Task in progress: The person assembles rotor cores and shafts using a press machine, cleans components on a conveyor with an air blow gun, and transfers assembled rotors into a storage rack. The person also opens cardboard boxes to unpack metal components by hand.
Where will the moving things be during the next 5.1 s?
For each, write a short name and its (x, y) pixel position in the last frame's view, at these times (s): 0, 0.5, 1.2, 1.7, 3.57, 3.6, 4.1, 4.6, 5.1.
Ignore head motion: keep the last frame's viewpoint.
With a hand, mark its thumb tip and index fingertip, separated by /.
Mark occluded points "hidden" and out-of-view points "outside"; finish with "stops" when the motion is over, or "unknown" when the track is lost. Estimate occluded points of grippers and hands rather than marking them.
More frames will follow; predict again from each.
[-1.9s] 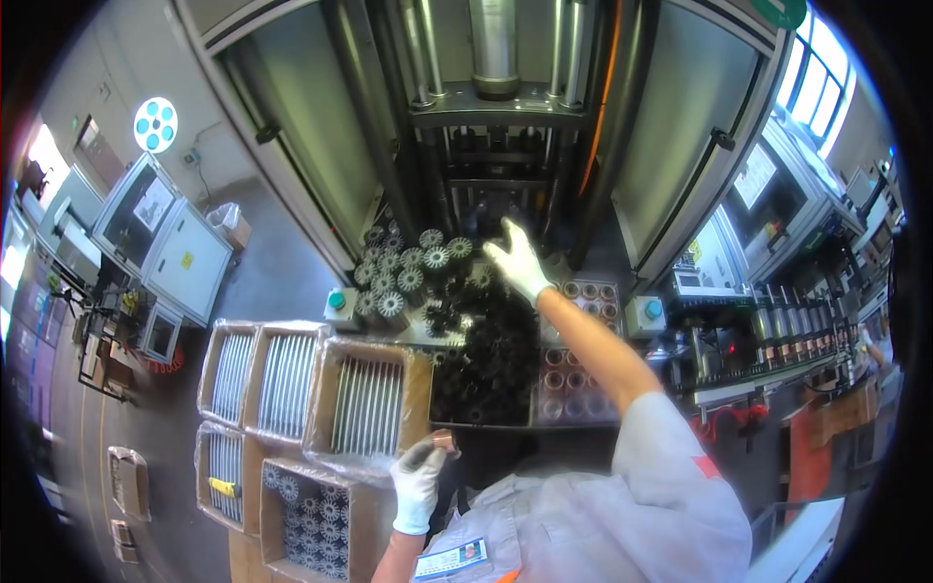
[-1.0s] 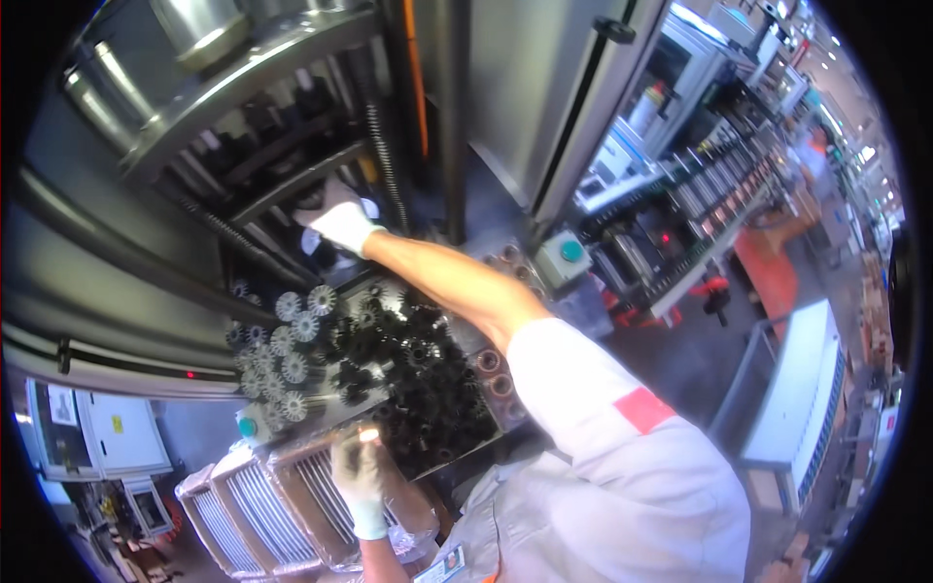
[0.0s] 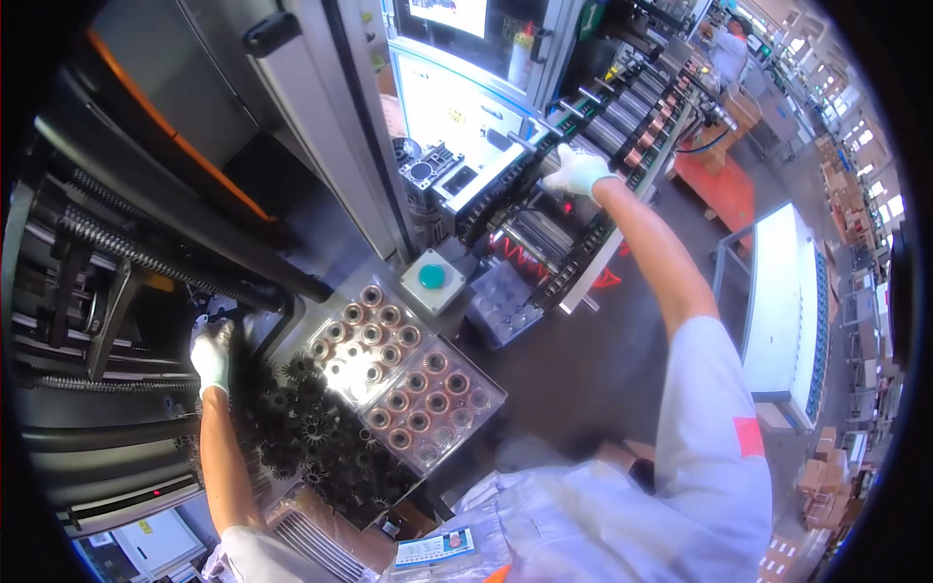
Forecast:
assembled rotor with shaft: (558, 169) (506, 252) (506, 252) (506, 252) hidden hidden hidden hidden hidden
slotted steel rotor core: hidden hidden hidden (262, 496) (196, 316) stops
black plastic toothed end cap: hidden hidden hidden hidden (321, 405) (323, 409) (276, 410) (204, 340) (194, 278)
left hand: (228, 322)/(218, 325) (243, 334)/(227, 323) (252, 510)/(225, 495) (271, 502)/(255, 495) (193, 366)/(177, 354) (189, 387)/(172, 375) (330, 507)/(312, 497) (328, 520)/(320, 512) (333, 507)/(315, 495)
right hand: (548, 183)/(563, 157) (481, 222)/(474, 192) (287, 471)/(286, 464) (303, 476)/(300, 474) (339, 404)/(331, 402) (339, 399)/(332, 398) (281, 406)/(269, 395) (211, 343)/(200, 330) (194, 274)/(185, 264)

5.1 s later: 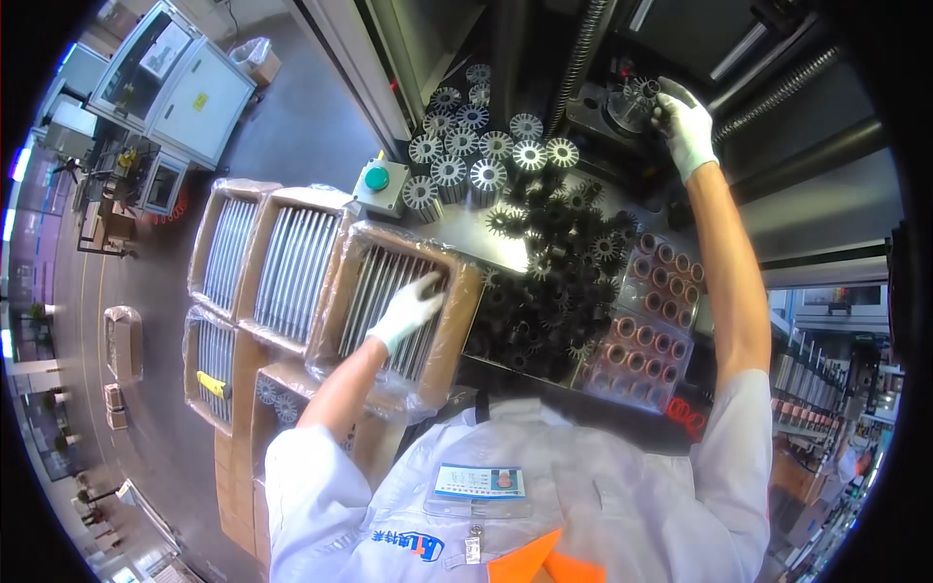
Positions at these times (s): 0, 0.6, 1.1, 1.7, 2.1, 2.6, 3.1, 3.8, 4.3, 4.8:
steel shaft: hidden (414, 298) (583, 101) (680, 4) (706, 32) hidden hidden hidden hidden hidden
copper commutator ring: hidden hidden hidden hidden hidden (603, 350) (624, 341) (393, 552) (397, 555) (383, 569)
yellow utility knife: (213, 385) (213, 385) (213, 385) (213, 385) (213, 385) (213, 385) (213, 385) (213, 346) (195, 411) (287, 582)
left hand: (440, 301)/(435, 274) (428, 328)/(429, 316) (586, 154)/(583, 149) (698, 12)/(679, 27) (697, 59)/(672, 25) (597, 372)/(601, 356) (632, 375)/(618, 364) (394, 557)/(397, 548) (393, 561)/(400, 551) (380, 569)/(384, 566)
right hand: (659, 95)/(656, 79) (662, 125)/(645, 102) (654, 223)/(652, 197) (693, 368)/(697, 353) (766, 331)/(774, 315) (719, 340)/(725, 323) (692, 332)/(689, 310) (227, 357)/(211, 333) (201, 408)/(191, 396) (286, 579)/(285, 580)

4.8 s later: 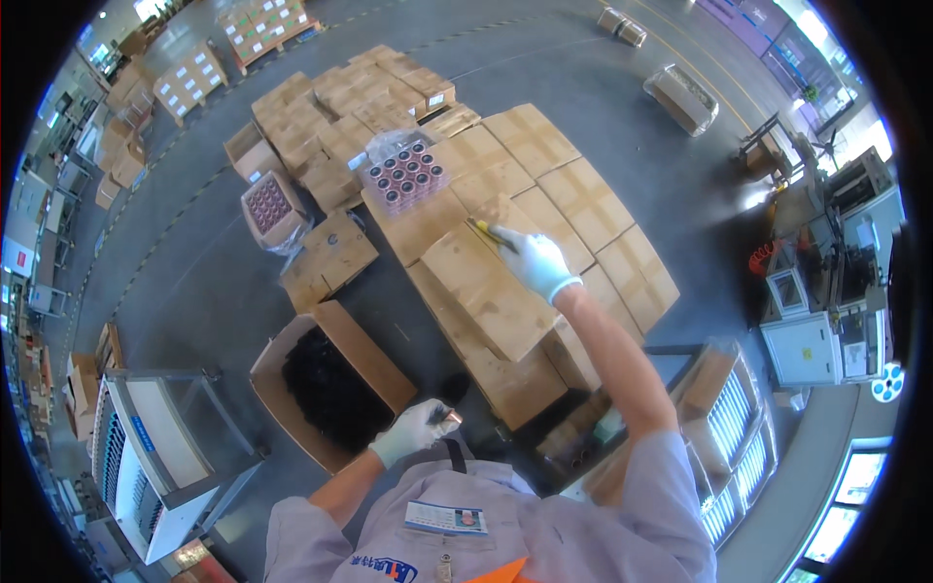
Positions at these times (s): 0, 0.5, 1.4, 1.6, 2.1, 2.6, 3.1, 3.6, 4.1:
copper commutator ring: (449, 420) (460, 327) (429, 338) (421, 385) (613, 562) outside outside outside outside
yellow utility knife: (491, 233) (499, 255) (736, 405) stops
left hand: (456, 423)/(450, 418) (465, 334)/(455, 323) (432, 335)/(420, 332) (432, 380)/(422, 378) (618, 548)/(610, 547) outside outside outside outside
right hand: (504, 247)/(493, 230) (518, 274)/(504, 260) (722, 423)/(738, 405) (700, 425)/(714, 411) outside/(654, 582) outside outside outside outside

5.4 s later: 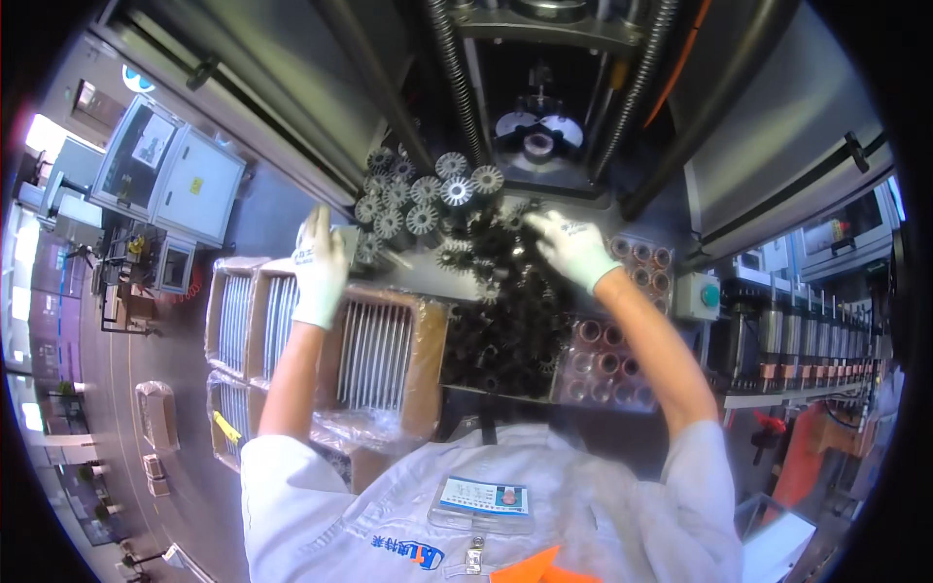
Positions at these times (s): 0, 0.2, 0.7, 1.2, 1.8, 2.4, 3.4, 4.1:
slotted steel rotor core: (367, 248) (370, 252) (378, 261) (400, 259) (495, 132) (542, 57) (538, 113) (538, 113)
black plastic toothed end cap: hidden (532, 226) (562, 284) (537, 97) (537, 103) (541, 118) hidden hidden
left hand: (332, 231)/(325, 207) (344, 259)/(342, 231) (372, 280)/(369, 262) (397, 287)/(380, 271) (488, 153)/(469, 134) (546, 75)/(527, 57) (533, 129)/(523, 95) (414, 338)/(411, 316)
right hand: (542, 244)/(531, 218) (545, 243)/(542, 226) (578, 296)/(570, 274) (565, 115)/(552, 97) (555, 122)/(561, 100) (604, 277)/(599, 260) (484, 300)/(480, 280) (463, 266)/(460, 264)

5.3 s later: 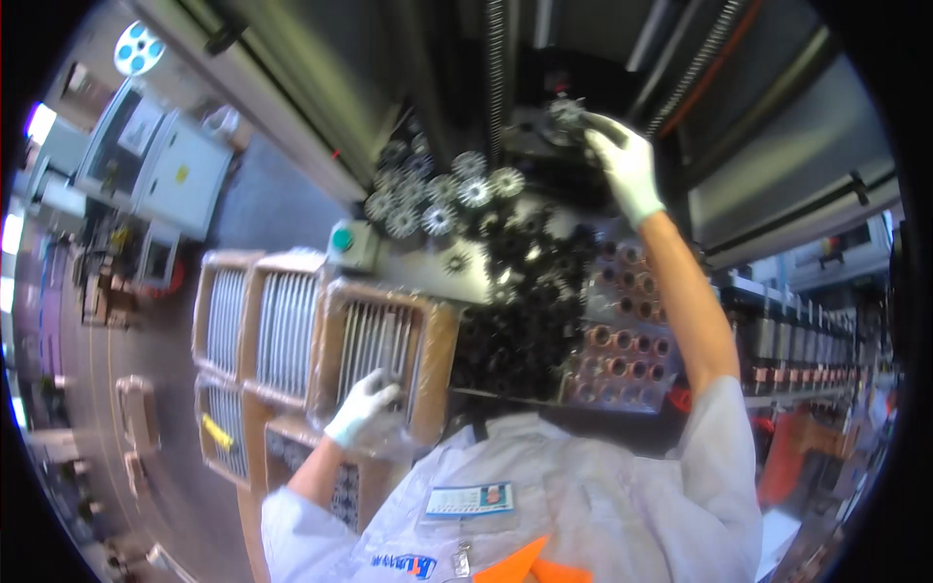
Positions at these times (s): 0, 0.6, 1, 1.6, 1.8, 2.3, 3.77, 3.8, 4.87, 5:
steel shaft: (386, 354) (462, 179) (556, 25) outside (564, 14) (564, 14) hidden hidden hidden hidden
red air blow gun: hidden hidden hidden hidden hidden hidden (751, 467) (749, 471) (837, 438) (839, 429)
left hand: (397, 388)/(397, 381) (487, 215)/(485, 204) (605, 67)/(572, 89) outside/(587, 17) (598, 55)/(558, 3) (618, 451)/(632, 429) (725, 388)/(734, 374) (731, 393)/(740, 381) (768, 445)/(765, 436) (767, 436)/(762, 429)
right hand: (590, 134)/(585, 117) (588, 127)/(574, 112) (633, 229)/(624, 204) (699, 350)/(700, 336) (746, 306)/(759, 283) (731, 379)/(739, 362) (760, 472)/(765, 461) (742, 473)/(751, 460) (832, 437)/(832, 437) (835, 429)/(834, 428)

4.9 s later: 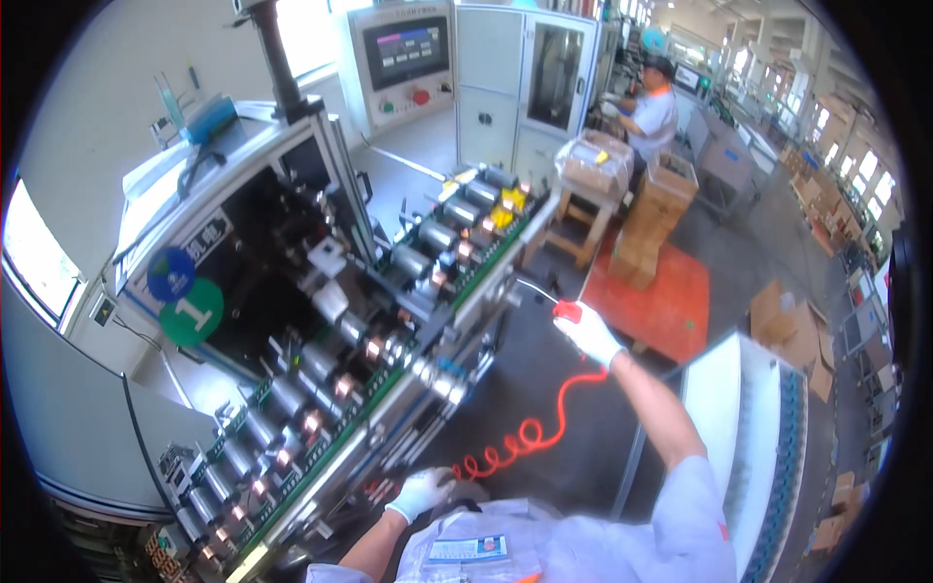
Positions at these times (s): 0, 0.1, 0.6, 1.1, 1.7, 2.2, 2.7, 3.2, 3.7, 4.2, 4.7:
red air blow gun: (566, 310) (561, 291) (567, 296) (423, 476) (307, 579) (300, 564) (299, 552) (303, 554) (303, 554) (303, 554) hidden
assembled rotor with shaft: hidden hidden (437, 237) (437, 237) (437, 237) (437, 237) (437, 237) (437, 237) (424, 251) (429, 257) (460, 211)
assembled rotor with shaft: (437, 236) (437, 236) (437, 236) (437, 236) (437, 236) (437, 236) (437, 236) (437, 236) (437, 236) (437, 236) (475, 214)
assembled rotor with shaft: (462, 213) (462, 213) (462, 213) (462, 213) (462, 213) (462, 213) (462, 213) (462, 213) (462, 213) (462, 213) (492, 213)
left hand: (453, 485)/(449, 475) (452, 472)/(447, 465) (446, 522)/(446, 524) (458, 522)/(455, 522) outside outside outside (525, 392)/(497, 381) (429, 232)/(409, 253) (433, 241)/(435, 251) (471, 195)/(461, 206)
right hand: (556, 325)/(561, 319) (554, 305)/(557, 299) (567, 315)/(560, 310) (427, 490)/(422, 473) outside/(302, 576) (309, 570)/(296, 559) (315, 553)/(295, 537) (546, 385)/(537, 384) (543, 194)/(533, 192) (483, 188)/(484, 200) (473, 184)/(466, 193)

